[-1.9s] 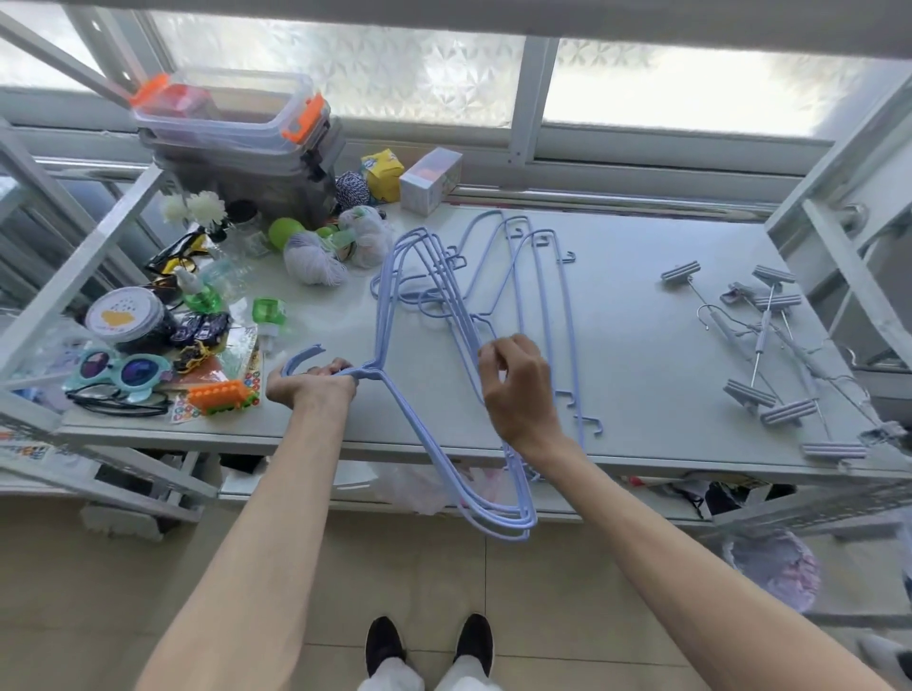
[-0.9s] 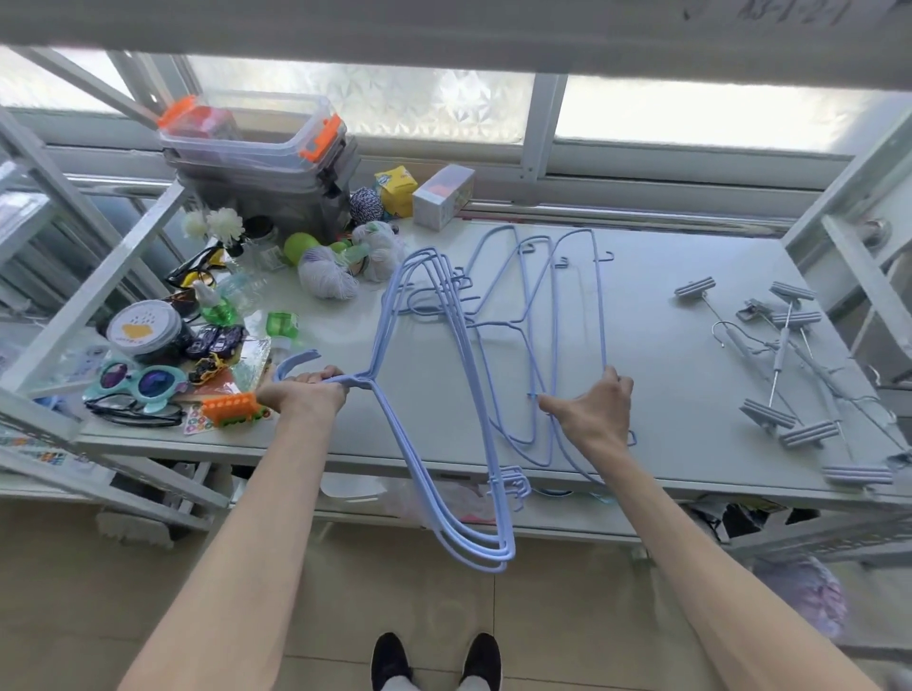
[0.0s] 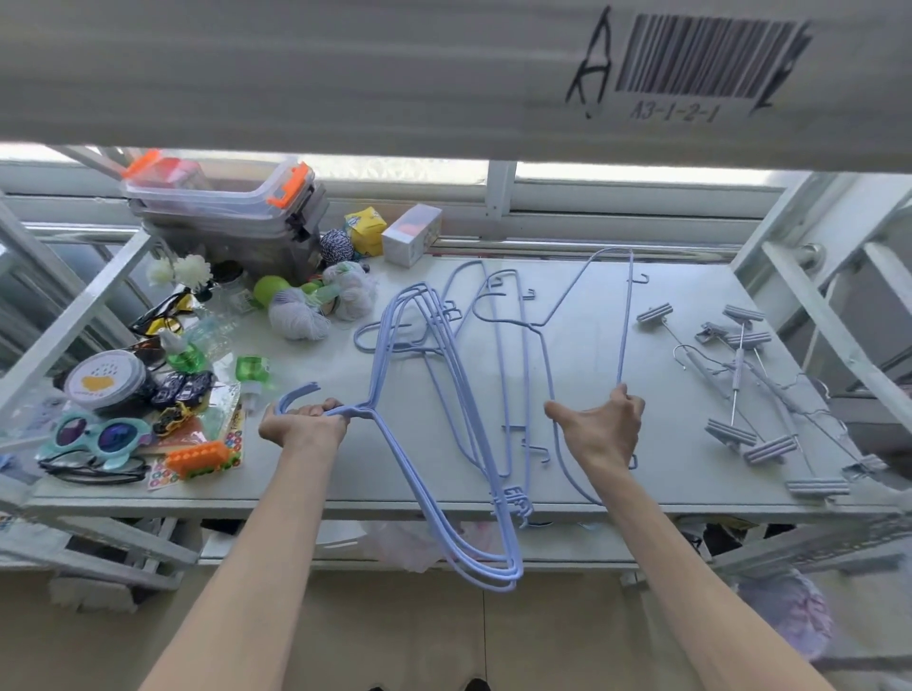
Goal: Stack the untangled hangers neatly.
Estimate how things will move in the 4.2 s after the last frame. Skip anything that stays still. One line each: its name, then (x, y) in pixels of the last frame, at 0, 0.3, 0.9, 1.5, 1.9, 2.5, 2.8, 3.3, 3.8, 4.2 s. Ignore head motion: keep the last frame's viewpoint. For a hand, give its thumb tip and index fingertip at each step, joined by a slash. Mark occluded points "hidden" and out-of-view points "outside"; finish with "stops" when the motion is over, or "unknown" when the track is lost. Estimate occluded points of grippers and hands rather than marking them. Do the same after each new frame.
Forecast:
bunch of blue hangers: (433, 420) (439, 422) (437, 421) (435, 420) (430, 418) (430, 421) (427, 422) (409, 419) (381, 413) (362, 421)
blue hanger: (586, 352) (522, 355) (450, 397) (434, 414) hidden hidden hidden hidden hidden hidden
left hand: (287, 410)/(296, 418) (295, 408)/(302, 424) (270, 411)/(304, 424) (259, 410)/(303, 414) (255, 415)/(296, 425) (272, 398)/(295, 425) (271, 399)/(293, 432) (272, 401)/(266, 432) (229, 393)/(224, 428) (202, 392)/(194, 427)
right hand: (549, 404)/(616, 387) (496, 413)/(566, 379) (432, 462)/(506, 401) (415, 486)/(485, 414) (411, 494)/(478, 415) (519, 445)/(534, 417) (501, 447)/(528, 424) (481, 444)/(527, 432) (447, 426)/(537, 401) (447, 454)/(525, 428)

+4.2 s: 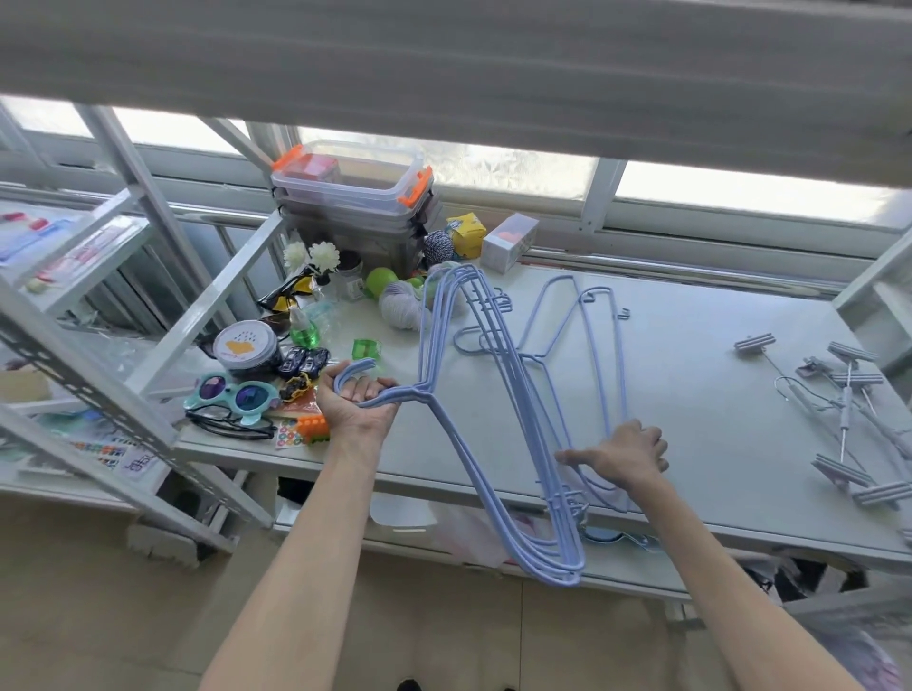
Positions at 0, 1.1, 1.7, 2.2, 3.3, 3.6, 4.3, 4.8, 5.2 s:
bunch of blue hangers: (487, 409) (519, 409) (517, 417) (524, 414) (514, 406) (504, 399) (577, 414) (598, 414) (585, 415)
blue hanger: (586, 379) (654, 354) (556, 359) (521, 407) hidden hidden hidden hidden hidden
blue hanger: (561, 369) (561, 369) (561, 369) (561, 369) (576, 371) (576, 374) (723, 378) (692, 361) (604, 392)
left hand: (350, 364)/(345, 394) (387, 369)/(385, 398) (382, 370)/(391, 397) (370, 364)/(395, 375) (386, 370)/(380, 391) (376, 360)/(368, 381) (459, 356)/(467, 358) (482, 350)/(493, 372) (457, 344)/(487, 363)
right hand: (552, 452)/(626, 438) (629, 417)/(697, 403) (546, 439)/(597, 401) (528, 489)/(574, 431) (565, 424)/(622, 412) (561, 443)/(618, 426) (706, 457)/(767, 443) (675, 439)/(747, 417) (604, 466)/(660, 432)

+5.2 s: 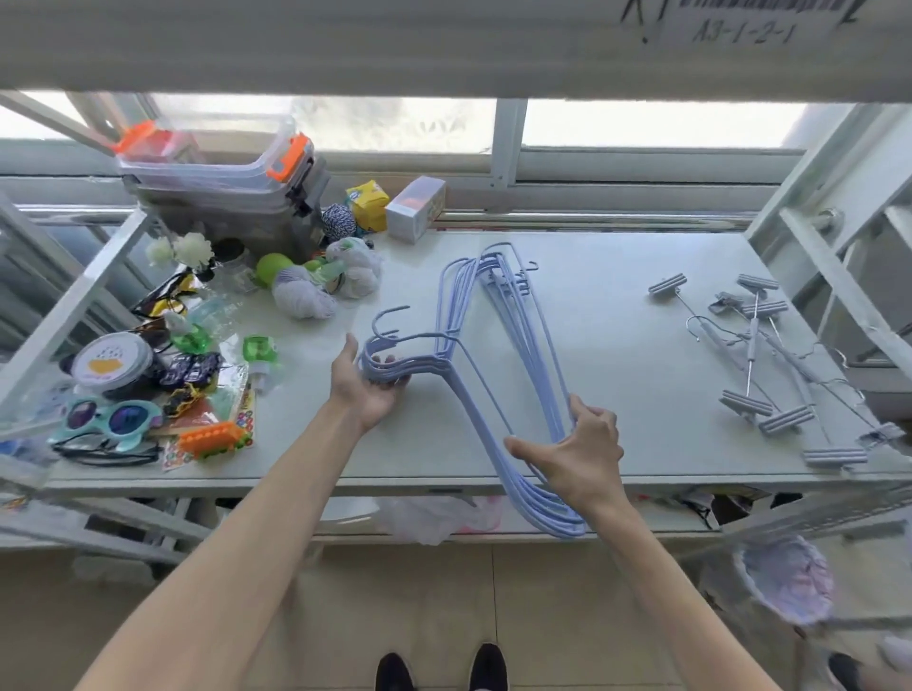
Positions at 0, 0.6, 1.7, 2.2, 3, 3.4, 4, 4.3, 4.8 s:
bunch of blue hangers: (496, 385) (492, 374) (492, 378) (486, 375) (478, 375) (485, 391) (476, 392) stops
left hand: (349, 330)/(389, 345) (394, 380)/(387, 362) (385, 374)/(396, 369) (397, 376)/(408, 362) (389, 380)/(397, 375) (383, 380)/(398, 382) (395, 381)/(402, 379) (391, 377)/(393, 381) (393, 379)/(392, 377)
right hand: (503, 439)/(564, 393) (481, 462)/(541, 427) (525, 391)/(546, 391) (495, 312)/(505, 296) (486, 295)/(494, 279) (503, 310)/(506, 299) (503, 304)/(503, 295) (503, 304)/(500, 292) (503, 313)/(506, 298)

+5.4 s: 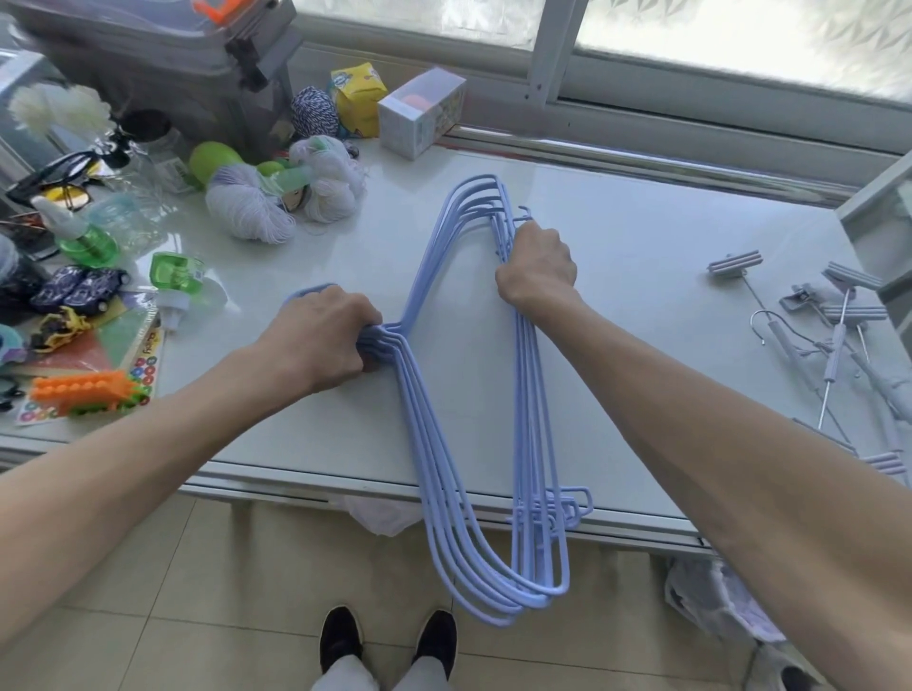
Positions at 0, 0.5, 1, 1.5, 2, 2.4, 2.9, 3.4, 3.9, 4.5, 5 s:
bunch of blue hangers: (466, 370) (461, 373) (455, 375) (450, 372) (451, 369) (449, 371) (449, 369) (445, 367) (443, 364) (435, 364) (435, 366)
left hand: (380, 362)/(354, 349) (363, 350)/(346, 347) (348, 348)/(338, 355) (350, 348)/(338, 355) (352, 347)/(350, 348) (345, 344)/(349, 348) (356, 346)/(353, 349) (348, 359)/(338, 356) (343, 362)/(331, 354) (327, 359)/(325, 359) (302, 350)/(332, 340)
right hand: (522, 266)/(520, 248) (505, 266)/(511, 255) (505, 256)/(531, 239) (493, 230)/(507, 210) (524, 250)/(499, 232) (493, 273)/(481, 209) (501, 270)/(500, 240) (491, 258)/(493, 229) (487, 252)/(485, 225) (499, 208)/(492, 187) (478, 284)/(483, 262)

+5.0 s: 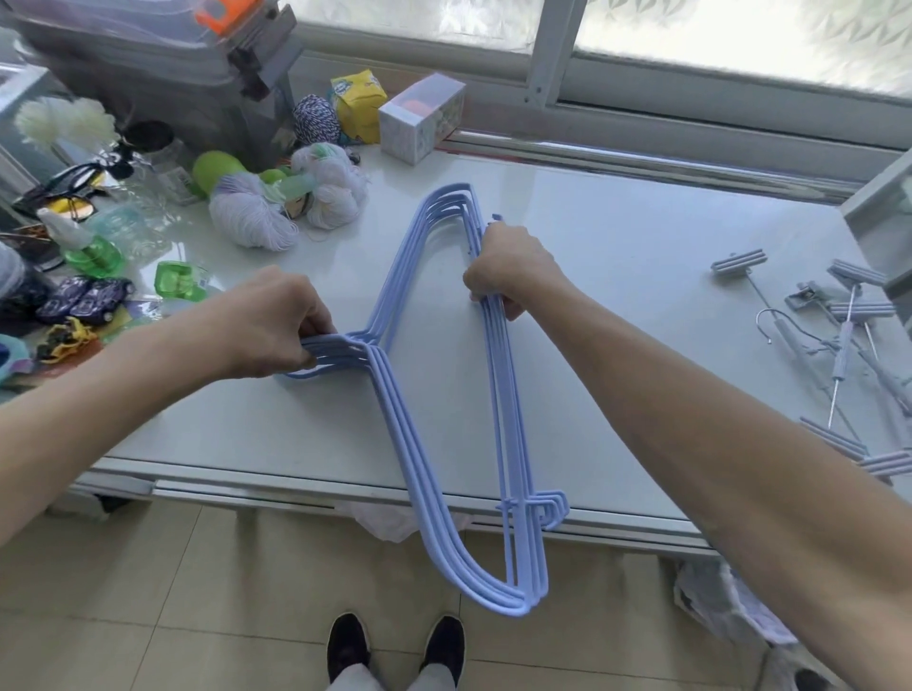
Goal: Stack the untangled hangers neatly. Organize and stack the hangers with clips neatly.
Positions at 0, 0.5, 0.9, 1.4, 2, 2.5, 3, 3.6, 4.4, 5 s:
metal hanger with grey clips: (841, 352) (841, 352) (841, 352) (841, 352) (841, 352) (841, 352) (848, 355) (844, 360) (737, 332) (679, 319)
left hand: (307, 357)/(338, 346) (321, 365)/(321, 362) (327, 362)/(319, 362) (327, 371)/(325, 368) (336, 365)/(294, 361) (343, 357)/(356, 302) (669, 351)/(667, 317) (776, 392)/(774, 370) (759, 351)/(792, 344) (702, 322)/(718, 325)
right hand: (482, 287)/(487, 266) (485, 283)/(484, 257) (492, 273)/(491, 244) (483, 276)/(495, 263) (655, 354)/(660, 354) (882, 388)/(884, 377) (902, 397)/(898, 384) (868, 413)/(885, 422) (790, 389)/(771, 391) (735, 380)/(731, 386)

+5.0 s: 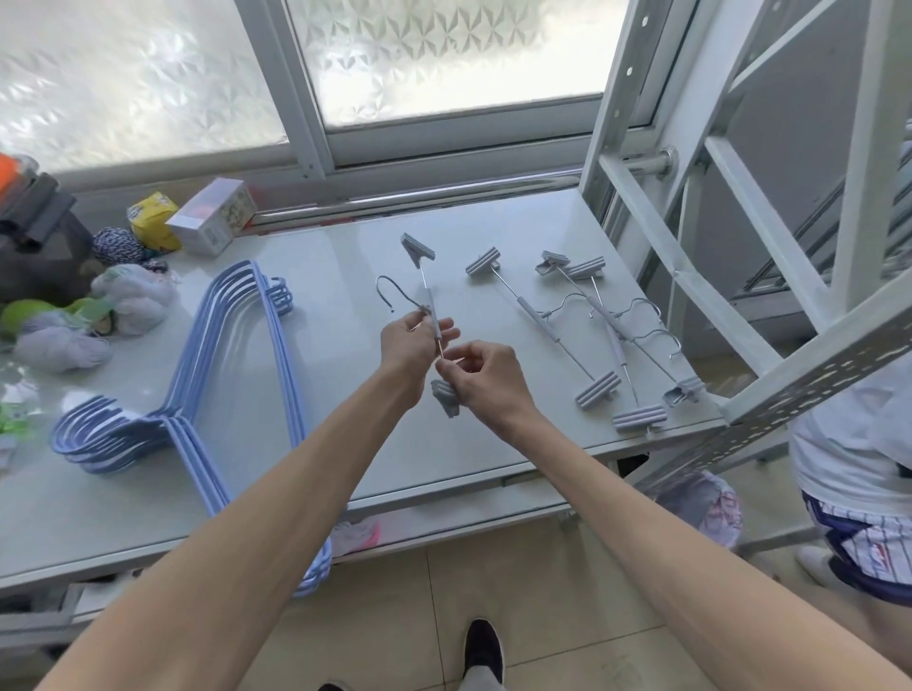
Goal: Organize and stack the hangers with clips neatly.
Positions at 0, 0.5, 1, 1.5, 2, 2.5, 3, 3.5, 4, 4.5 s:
metal hanger with grey clips: (432, 319) (414, 318) (403, 334) (404, 353) (420, 360) (427, 362) stops
metal hanger with grey clips: (536, 319) (536, 319) (536, 319) (536, 319) (536, 319) (536, 319) (523, 323) (484, 327) (472, 352) (452, 360)
left hand: (429, 319)/(443, 318) (422, 324)/(429, 317) (405, 301)/(422, 289) (435, 325)/(435, 305) (447, 334)/(449, 314) (439, 341)/(454, 324) (441, 344)/(459, 328) (446, 356)/(458, 332) (450, 348)/(460, 330) (460, 338)/(456, 322)
right hand: (435, 359)/(440, 364) (436, 388)/(440, 381) (437, 401)/(438, 399) (546, 374)/(543, 349) (545, 370)/(539, 351) (570, 355)/(567, 337) (552, 356)/(545, 351) (511, 360)/(504, 361) (502, 387)/(493, 382) (478, 394)/(470, 397)

